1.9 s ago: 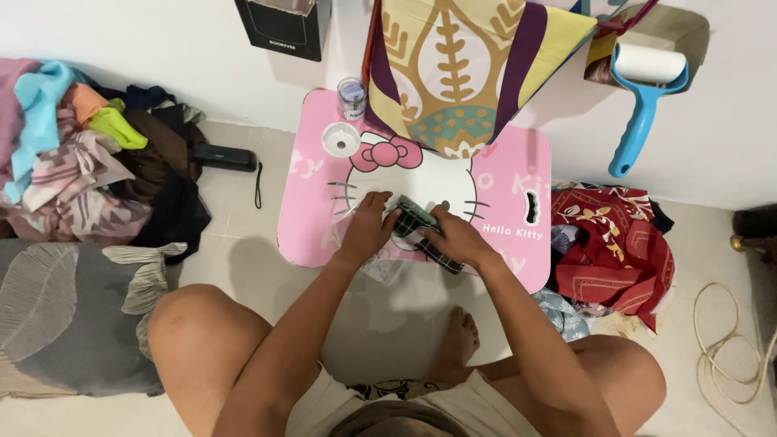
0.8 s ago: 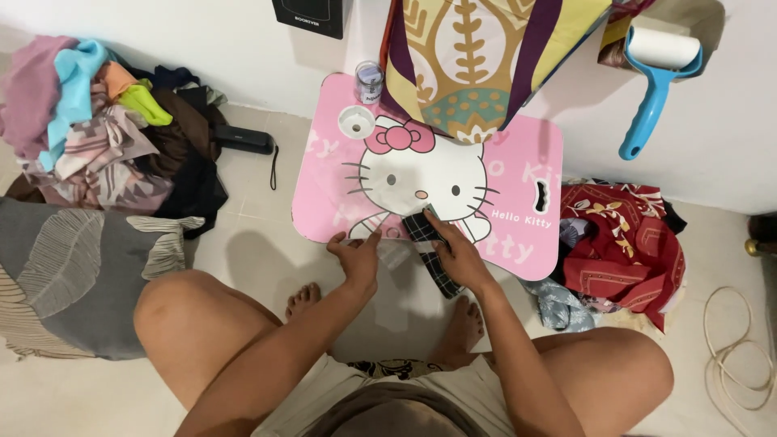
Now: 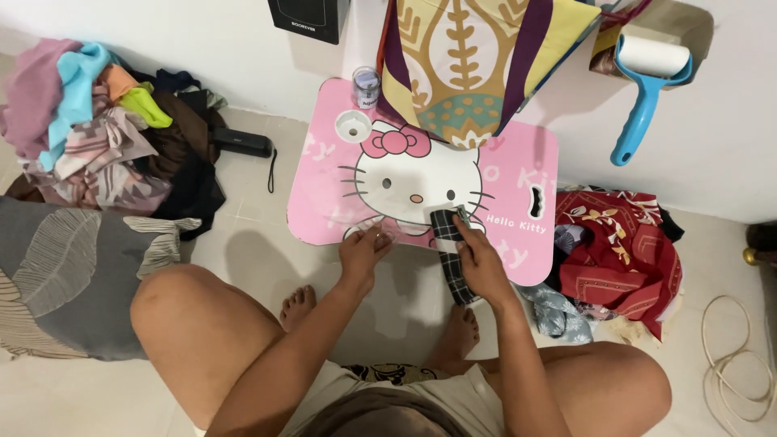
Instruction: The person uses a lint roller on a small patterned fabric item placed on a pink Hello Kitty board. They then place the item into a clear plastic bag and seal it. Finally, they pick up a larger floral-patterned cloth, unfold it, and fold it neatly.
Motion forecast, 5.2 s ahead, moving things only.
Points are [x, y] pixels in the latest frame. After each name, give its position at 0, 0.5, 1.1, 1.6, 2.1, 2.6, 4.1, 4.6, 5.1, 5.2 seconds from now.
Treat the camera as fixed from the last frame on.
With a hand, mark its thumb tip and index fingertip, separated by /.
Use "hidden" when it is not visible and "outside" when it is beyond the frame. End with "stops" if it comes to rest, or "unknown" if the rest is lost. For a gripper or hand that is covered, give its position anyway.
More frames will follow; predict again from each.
folded green plaid fabric: [453, 256] [439, 256] [432, 264] [422, 247] [427, 231] [420, 236] [403, 226] [391, 222] stops
clear plastic bag: [367, 215] [397, 229] [414, 227] [409, 220] [413, 205] [405, 214] [398, 214] [394, 217] [396, 225] [400, 227]
left hand: [380, 226]/[371, 235] [391, 218]/[388, 234] [418, 231]/[412, 238] [405, 215]/[401, 220] [423, 220]/[415, 228] [389, 199]/[395, 202] [367, 184]/[377, 189] [379, 197]/[405, 202] [333, 194]/[379, 188] [332, 188]/[380, 184]
right hand: [460, 248]/[453, 217] [447, 248]/[439, 219] [433, 256]/[431, 233] [427, 269]/[435, 237] [436, 249]/[445, 224] [426, 253]/[434, 228] [416, 260]/[424, 230] [421, 251]/[411, 236] [409, 260]/[407, 237] [399, 263]/[409, 228]

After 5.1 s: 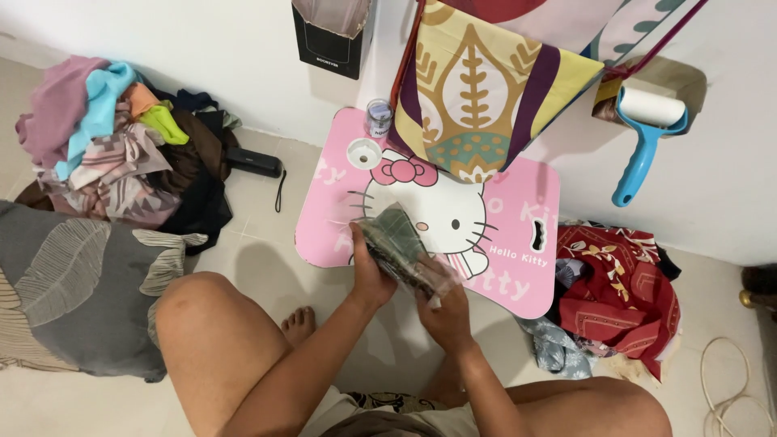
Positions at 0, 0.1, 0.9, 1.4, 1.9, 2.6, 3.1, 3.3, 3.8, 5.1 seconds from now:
folded green plaid fabric: [399, 249] [404, 249] [406, 252] [413, 254] [412, 255] [409, 252] [415, 246] [412, 249] [409, 243] [431, 237]
clear plastic bag: [406, 251] [410, 253] [416, 256] [416, 256] [416, 257] [415, 258] [422, 260] [422, 265] [421, 261] [434, 247]
left hand: [348, 218]/[391, 214] [347, 212]/[392, 210] [363, 208]/[403, 214] [366, 207]/[405, 215] [366, 213]/[408, 221] [390, 222]/[406, 228] [392, 221]/[419, 230] [391, 223]/[415, 229] [395, 232]/[409, 240] [444, 285]/[424, 251]
right hand: [417, 286]/[417, 264] [407, 289]/[420, 255] [402, 294]/[407, 253] [412, 297]/[397, 259] [408, 324]/[398, 267] [420, 303]/[402, 264] [424, 292]/[405, 260] [425, 293]/[404, 262] [423, 295]/[409, 257] [454, 254]/[451, 267]

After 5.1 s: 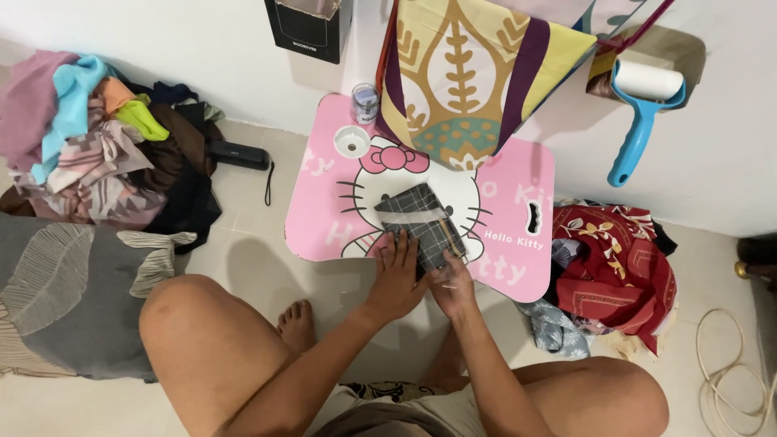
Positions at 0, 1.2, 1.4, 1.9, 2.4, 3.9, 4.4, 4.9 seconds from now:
folded green plaid fabric: [421, 226] [415, 232] [416, 232] [414, 236] [408, 251] [423, 221] [418, 225] [410, 222]
clear plastic bag: [425, 235] [420, 248] [422, 247] [417, 247] [418, 258] [422, 229] [414, 245] [408, 240]
left hand: [436, 274]/[415, 240] [403, 248]/[395, 228] [401, 248]/[393, 229] [408, 251]/[383, 229] [398, 252]/[373, 268] [405, 246]/[410, 237] [397, 220]/[406, 195] [404, 225]/[403, 196]
right hand: [446, 242]/[443, 255] [424, 292]/[416, 252] [426, 287]/[416, 259] [383, 360]/[398, 337] [424, 288]/[424, 288] [452, 259]/[452, 258] [426, 231]/[431, 209] [398, 228]/[417, 204]

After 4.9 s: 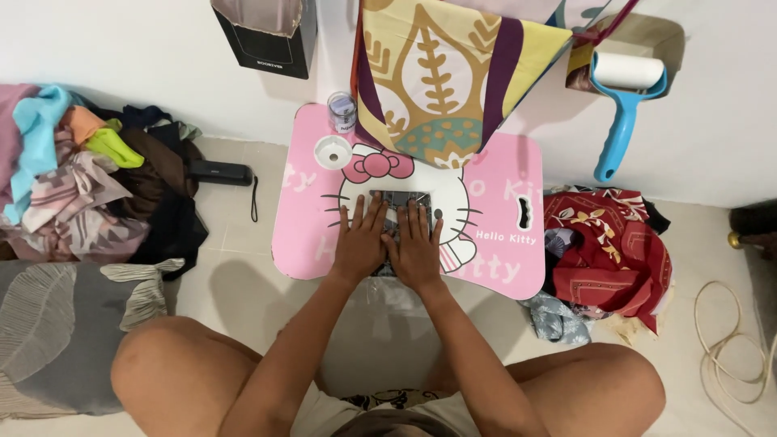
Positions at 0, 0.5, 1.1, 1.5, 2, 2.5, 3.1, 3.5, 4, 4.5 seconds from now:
clear plastic bag: [395, 246] [394, 246] [396, 242] [395, 247] [399, 249] [398, 247] [400, 238] [400, 232] [402, 227] [404, 224]
left hand: [390, 231]/[386, 202] [389, 228]/[387, 198] [391, 226]/[394, 197] [392, 228]/[394, 197] [381, 249]/[393, 236] [372, 269]/[373, 269] [372, 261]/[374, 263] [367, 264]/[370, 264] [366, 260]/[365, 251] [365, 258]/[377, 254]
right hand: [382, 236]/[400, 209] [391, 227]/[406, 207] [388, 226]/[400, 199] [391, 225]/[403, 200] [432, 271]/[420, 263] [426, 272]/[424, 270] [429, 272]/[427, 270] [433, 272]/[426, 270] [432, 267]/[434, 257] [439, 264]/[431, 262]

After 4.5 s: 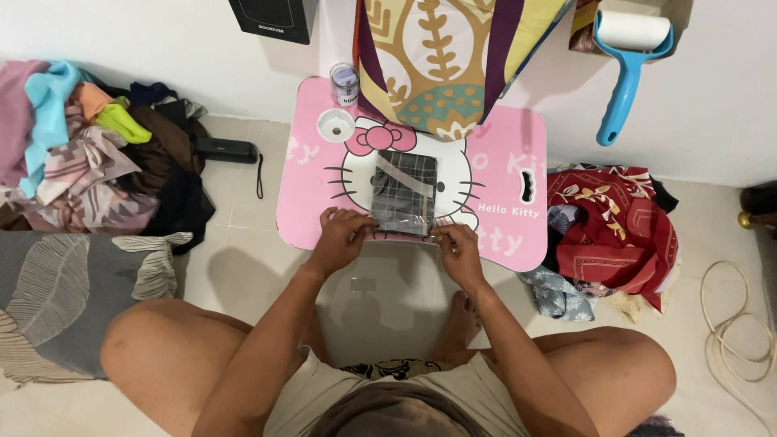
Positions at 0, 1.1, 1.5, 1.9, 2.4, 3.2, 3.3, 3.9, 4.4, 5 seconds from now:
folded green plaid fabric: [404, 194] [402, 211] [393, 206] [394, 197] stops
left hand: [366, 230]/[377, 226] [394, 160]/[388, 160] [400, 161]/[396, 160] [420, 163]/[417, 148] [393, 194]/[394, 167] [393, 191]/[392, 166] [393, 191]/[392, 165] [392, 190]/[391, 164] [391, 192]/[390, 165] [384, 193]/[384, 167]
right hand: [440, 237]/[431, 234] [448, 186]/[455, 172] [437, 219]/[441, 211] [441, 191]/[443, 183] [397, 187]/[396, 166] [397, 184]/[395, 165] [396, 183]/[395, 164] [395, 184]/[393, 163] [394, 185]/[392, 163] [386, 190]/[388, 165]

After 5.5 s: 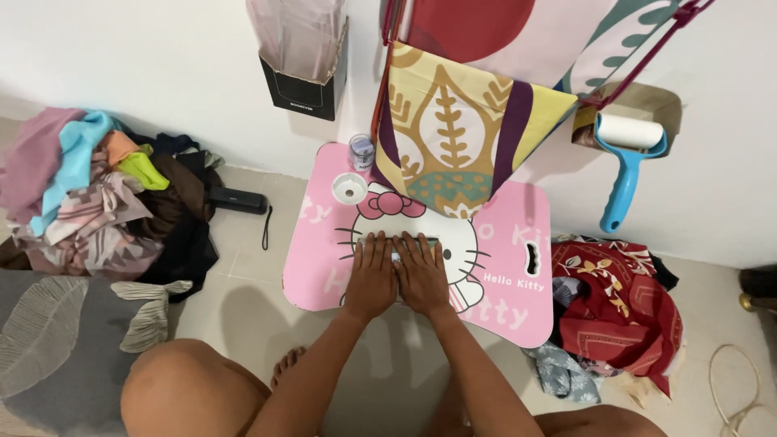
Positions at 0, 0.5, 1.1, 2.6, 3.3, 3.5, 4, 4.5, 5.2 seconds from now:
folded green plaid fabric: [396, 266] [397, 266] [392, 268] [394, 263] [397, 266] [397, 265] [397, 265] [401, 266] [419, 259]
clear plastic bag: [396, 266] [397, 266] [392, 268] [394, 263] [397, 266] [397, 265] [397, 265] [401, 266] [419, 259]
left hand: [392, 267]/[390, 239] [394, 268]/[391, 240] [393, 266]/[376, 238] [406, 271]/[384, 239] [411, 270]/[387, 238] [409, 271]/[385, 238] [411, 271]/[387, 238] [408, 270]/[385, 238] [419, 272]/[390, 229]
right hand: [396, 263]/[394, 238] [397, 262]/[397, 236] [395, 265]/[392, 239] [388, 268]/[387, 238] [386, 272]/[388, 241] [386, 273]/[388, 241] [387, 273]/[390, 237] [423, 263]/[430, 236] [443, 261]/[460, 237]

